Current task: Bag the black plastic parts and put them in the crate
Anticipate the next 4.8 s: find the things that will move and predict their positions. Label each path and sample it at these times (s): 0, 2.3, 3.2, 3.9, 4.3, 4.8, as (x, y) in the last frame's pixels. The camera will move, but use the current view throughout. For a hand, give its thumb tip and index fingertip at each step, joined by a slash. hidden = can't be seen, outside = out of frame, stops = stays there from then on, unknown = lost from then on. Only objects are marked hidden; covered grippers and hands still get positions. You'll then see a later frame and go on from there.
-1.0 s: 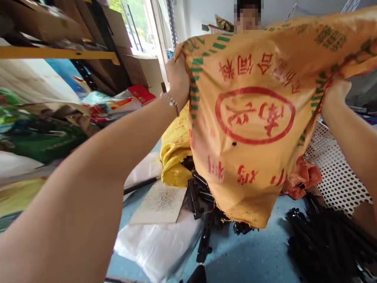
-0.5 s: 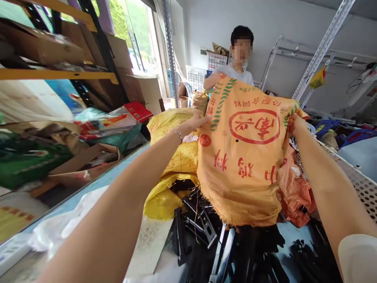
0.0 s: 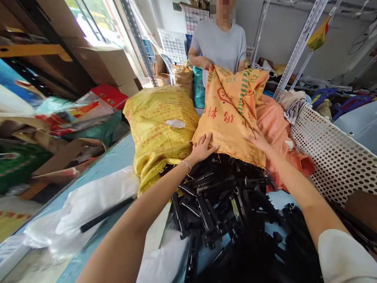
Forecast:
orange woven sack with red print: (231, 118) (264, 38) (212, 103) stops
heap of black plastic parts: (227, 200) (230, 173) (227, 186) (232, 175) (226, 181) (228, 184)
black plastic part: hidden hidden hidden (241, 264) (241, 264) (232, 240)
left hand: (218, 147)/(211, 134) (226, 151)/(225, 138) (231, 242)/(250, 237) (227, 159)/(229, 146) (237, 200)/(240, 183) outside/(246, 258)
right hand: (247, 135)/(247, 130) (318, 54)/(319, 52) (259, 235)/(255, 210) (262, 182)/(260, 179) (266, 180)/(265, 178) (261, 242)/(269, 221)

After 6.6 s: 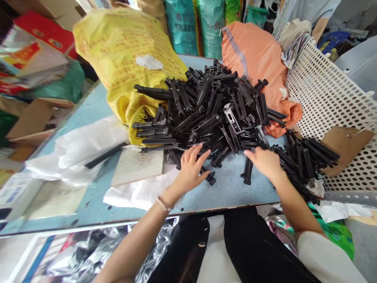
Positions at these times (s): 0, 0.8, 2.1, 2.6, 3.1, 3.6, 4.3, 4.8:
black plastic part: (248, 169) (223, 188) (206, 186) (201, 195) (206, 186) hidden hidden hidden
black plastic part: hidden hidden hidden hidden (221, 167) (214, 182) (201, 184) (201, 187)
left hand: (206, 167)/(209, 150) (228, 194)/(226, 184) (208, 188)/(208, 184) (200, 191)/(202, 191) (198, 182)/(197, 176) (219, 187)/(218, 185) (208, 193)/(203, 183) (204, 190)/(202, 185)
right hand: (246, 150)/(253, 152) (230, 177)/(234, 187) (217, 209)/(225, 222) (209, 214)/(216, 216) (225, 176)/(224, 170) (224, 189)/(222, 177) (206, 208)/(214, 218) (207, 207)/(215, 218)

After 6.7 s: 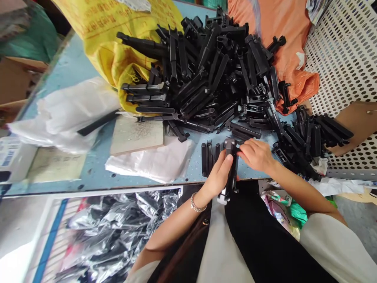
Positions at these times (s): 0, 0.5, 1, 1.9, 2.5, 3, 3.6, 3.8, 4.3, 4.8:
black plastic part: hidden hidden (235, 155) (235, 155) (235, 155) (235, 155) (235, 155) (235, 155) (241, 156) (254, 151)
black plastic part: (230, 167) (199, 161) (207, 160) (221, 159) (232, 157) stops
black plastic part: hidden hidden (248, 135) (210, 158) (195, 161) hidden hidden hidden (213, 159) (213, 159)
black plastic part: hidden hidden (258, 124) (258, 124) (245, 126) (224, 154) (212, 160) (212, 161) (199, 163) (199, 199)
left hand: (231, 153)/(234, 154) (199, 152)/(191, 144) (207, 153)/(202, 143) (217, 148)/(222, 147) (192, 153)/(188, 145) (226, 156)/(225, 142) (219, 148)/(221, 150) (218, 151)/(222, 156) (201, 155)/(197, 149) (205, 171)/(213, 180)
right hand: (235, 149)/(239, 152) (215, 177)/(219, 178) (249, 138)/(245, 135) (221, 172)/(227, 172) (250, 130)/(250, 124) (237, 150)/(232, 154) (223, 168)/(227, 170) (215, 191)/(224, 190) (232, 162)/(230, 152) (225, 184)/(218, 179)

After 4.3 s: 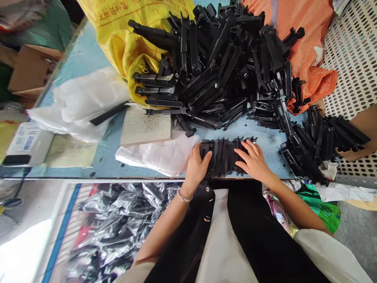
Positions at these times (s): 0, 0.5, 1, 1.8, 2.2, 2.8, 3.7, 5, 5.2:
black plastic part: (247, 155) (258, 153) stops
black plastic part: (218, 157) (218, 157) (218, 157) (218, 157) (218, 157) (218, 157) (221, 156) (182, 157) (162, 168)
black plastic part: (206, 159) (205, 195) (206, 161) (187, 160) (187, 161) (175, 159) hidden hidden hidden
small clear plastic bag: hidden hidden hidden hidden hidden hidden hidden (186, 153) (171, 162)
left hand: (208, 151)/(204, 145) (213, 168)/(219, 177) (179, 151)/(178, 152) (172, 154)/(177, 146) (169, 153)/(177, 147) (195, 188)/(199, 172) (184, 170)/(186, 169) (190, 187)/(195, 174) (187, 199)/(192, 181)
right hand: (239, 160)/(236, 150) (231, 182)/(224, 176) (218, 170)/(216, 174) (201, 172)/(201, 171) (202, 173)/(203, 170) (197, 171)/(198, 169) (224, 152)/(223, 149) (200, 166)/(202, 169) (190, 186)/(186, 180)

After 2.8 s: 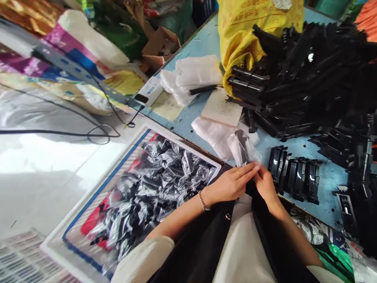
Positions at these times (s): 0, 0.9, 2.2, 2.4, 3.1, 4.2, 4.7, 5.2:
black plastic part: (289, 175) (289, 175) (289, 175) (289, 175) (290, 173) (251, 160) (239, 152) hidden
black plastic part: (277, 168) (274, 166) (251, 151) (234, 153) hidden hidden hidden hidden
small clear plastic bag: hidden hidden (249, 149) (235, 150) hidden hidden hidden hidden
left hand: (245, 183)/(260, 171) (234, 161)/(233, 161) (242, 179)/(262, 171) (237, 188)/(252, 176) (211, 176)/(210, 172) (227, 142)/(234, 142) (240, 188)/(255, 176) (221, 180)/(220, 175)
right hand: (248, 168)/(246, 166) (276, 163)/(274, 160) (251, 164)/(249, 168) (239, 178)/(236, 170) (278, 175)/(270, 170) (252, 169)/(249, 169) (242, 175)/(239, 171) (260, 177)/(254, 171)

